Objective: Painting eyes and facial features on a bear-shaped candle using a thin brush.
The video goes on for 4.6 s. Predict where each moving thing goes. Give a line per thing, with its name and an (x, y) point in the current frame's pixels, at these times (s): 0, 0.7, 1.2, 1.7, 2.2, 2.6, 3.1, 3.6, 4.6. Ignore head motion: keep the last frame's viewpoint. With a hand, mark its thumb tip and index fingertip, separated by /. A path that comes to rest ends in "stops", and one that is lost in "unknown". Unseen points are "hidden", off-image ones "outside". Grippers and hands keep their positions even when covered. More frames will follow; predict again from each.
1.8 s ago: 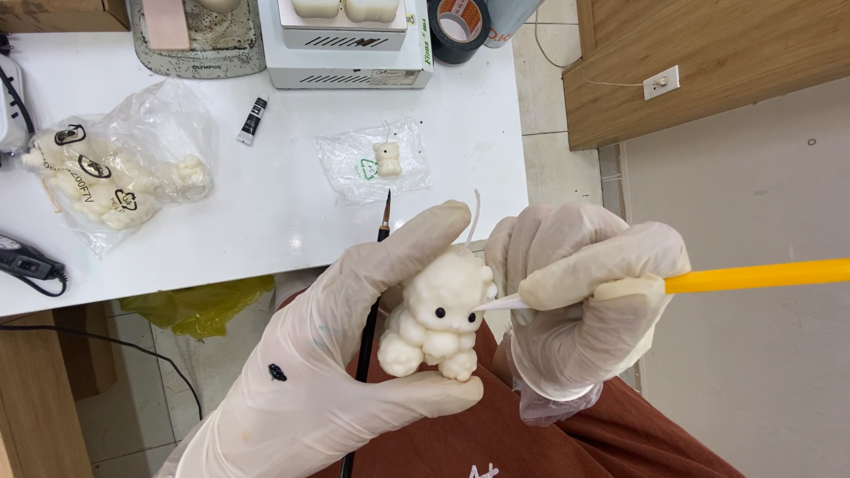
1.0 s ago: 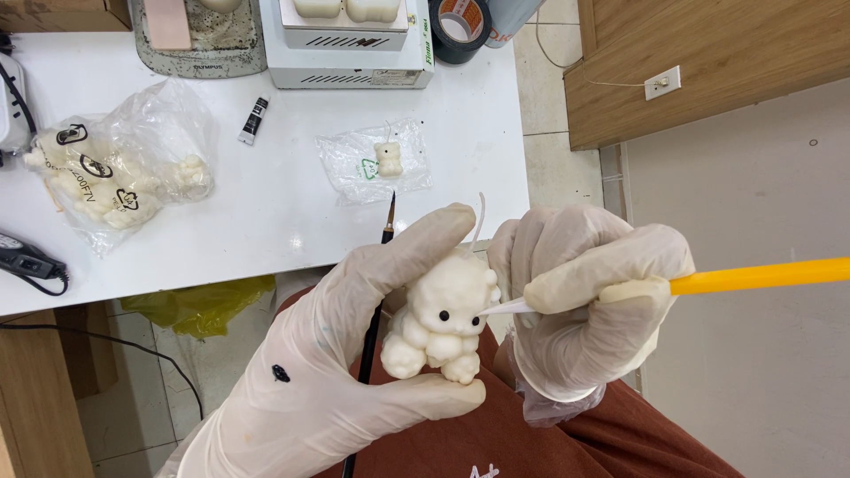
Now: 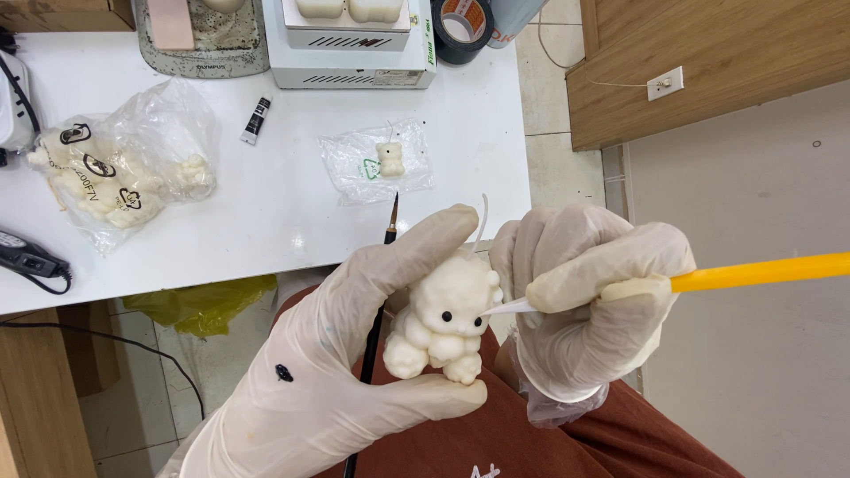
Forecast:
white bear candle: (445, 320) (445, 319) (436, 298) (389, 254) (408, 272) (420, 280) (423, 286) stops
thin black paintbrush: (372, 343) (373, 342) (368, 339) (345, 337) (367, 352) (373, 353) stops
yellow sculpting tool with white tips: (695, 281) (692, 276) (715, 258) (485, 423) (640, 470) (619, 460) (601, 445) (611, 451) (609, 447)
left hand: (470, 398)/(465, 226) (470, 397)/(466, 226) (471, 379)/(445, 215) (454, 320)/(353, 157) (475, 328)/(357, 173) (484, 336)/(357, 191) (487, 335)/(371, 185) (488, 331)/(374, 184) (496, 333)/(380, 178)
right hand: (626, 269)/(555, 319) (649, 279)/(552, 317) (684, 245)/(599, 271) (414, 397)/(413, 400) (594, 412)/(584, 354) (529, 353)/(544, 357) (511, 345)/(530, 379) (494, 354)/(517, 339) (509, 353)/(512, 351)

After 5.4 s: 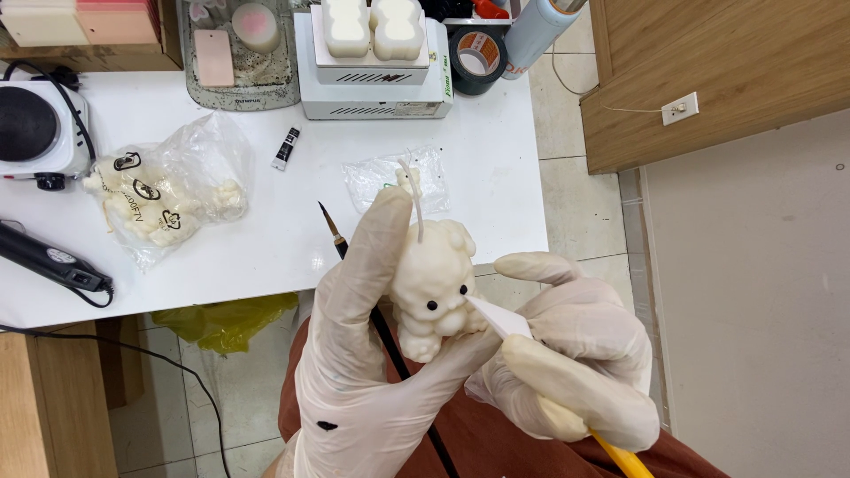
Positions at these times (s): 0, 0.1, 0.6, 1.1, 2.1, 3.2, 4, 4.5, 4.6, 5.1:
white bear candle: (433, 288) (436, 289) (439, 290) (438, 291) (442, 293) (448, 296) (447, 298) (426, 274) (409, 245) (367, 203)
thin black paintbrush: (390, 347) (393, 346) (398, 347) (398, 348) (399, 348) (402, 347) (403, 349) (385, 340) (373, 317) (324, 269)
yellow sculpting tool with white tips: (595, 433) (599, 436) (591, 448) (585, 448) (623, 432) (622, 421) (622, 423) (640, 433) (598, 457) (486, 466)
left hand: (494, 333)/(391, 197) (492, 335)/(395, 208) (496, 334)/(399, 221) (496, 334)/(400, 201) (502, 339)/(404, 206) (504, 344)/(414, 214) (505, 348)/(417, 213) (480, 325)/(384, 197) (469, 287)/(366, 171) (439, 244)/(300, 139)
right hand: (500, 350)/(516, 349) (507, 348)/(524, 347) (487, 359)/(502, 350) (489, 360)/(500, 348) (517, 353)/(536, 347) (539, 338)/(530, 337) (545, 350)/(534, 347) (628, 433)/(573, 363) (499, 400)/(541, 394) (410, 381)/(394, 393)

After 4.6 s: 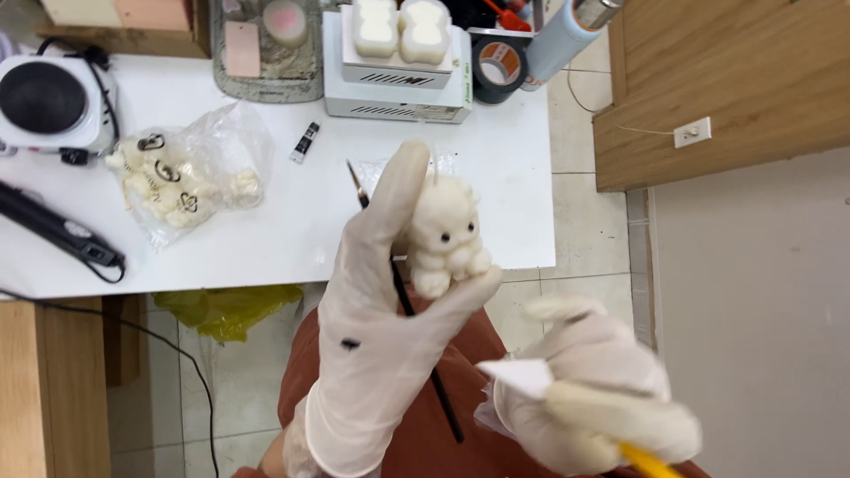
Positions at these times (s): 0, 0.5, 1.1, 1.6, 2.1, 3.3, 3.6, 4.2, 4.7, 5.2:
white bear candle: (445, 235) (352, 200) (393, 223) (487, 283) (490, 282) (483, 286) (482, 287) (440, 224) (412, 203) (387, 187)
thin black paintbrush: (405, 301) (363, 251) (376, 294) (389, 324) (391, 322) (391, 324) (391, 325) (387, 274) (378, 263) (366, 248)
yellow sculpting tool with white tips: (622, 449) (458, 467) (598, 341) (730, 279) (712, 267) (705, 269) (705, 270) (564, 246) (462, 222) (419, 196)
left hand: (498, 281)/(413, 161) (472, 238)/(357, 124) (472, 266)/(379, 131) (485, 361)/(483, 212) (486, 359)/(489, 212) (485, 359)/(490, 212) (485, 357)/(489, 210) (449, 275)/(411, 164) (415, 245)/(392, 162) (388, 230)/(358, 159)
right hand: (526, 388)/(565, 387) (427, 371)/(415, 380) (596, 333)/(552, 316) (665, 287)/(611, 268) (621, 277)/(575, 268) (617, 267)/(570, 277) (617, 267)/(570, 277) (491, 254)/(525, 206) (412, 249)/(429, 193) (385, 231)/(399, 185)

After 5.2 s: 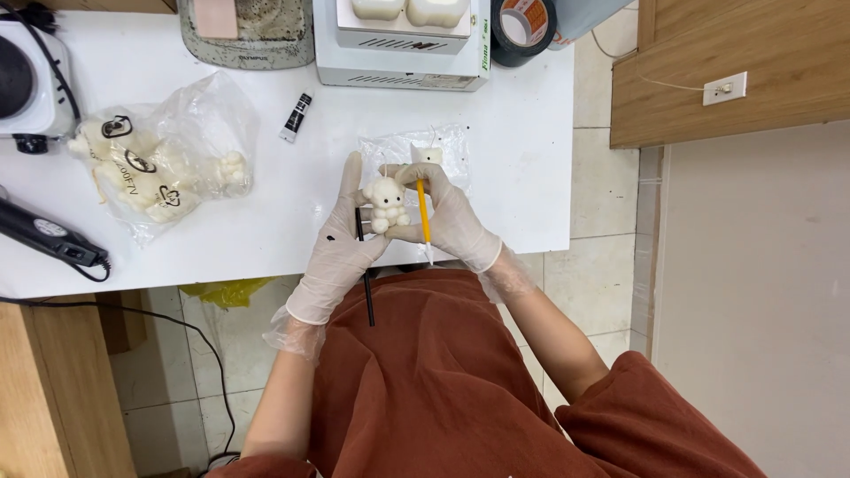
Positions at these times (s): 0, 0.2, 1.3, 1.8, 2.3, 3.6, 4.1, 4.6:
white bear candle: (386, 203) (386, 182) (395, 187) stops
white bear candle: (426, 155) (426, 155) (426, 155) hidden hidden hidden (426, 188) (432, 179)
thin black paintbrush: (364, 255) (352, 249) (303, 262) (343, 440) (476, 342) hidden (453, 179) (470, 168)
yellow sculpting tool with white tips: (424, 210) (418, 188) (453, 130) hidden hidden (383, 154) stops
left hand: (388, 234)/(353, 152) (376, 228)/(333, 156) (330, 224)/(276, 166) (380, 292)/(325, 278) (447, 207)/(433, 259) (631, 477)/(596, 252) (396, 207)/(364, 184) (435, 185)/(423, 187)
right hand: (385, 234)/(400, 180) (381, 211)/(400, 165) (454, 138)/(469, 113) (400, 122)/(391, 132) (415, 376)/(551, 300) (428, 217)/(435, 181) (428, 208)/(438, 175) (436, 192)/(454, 176)

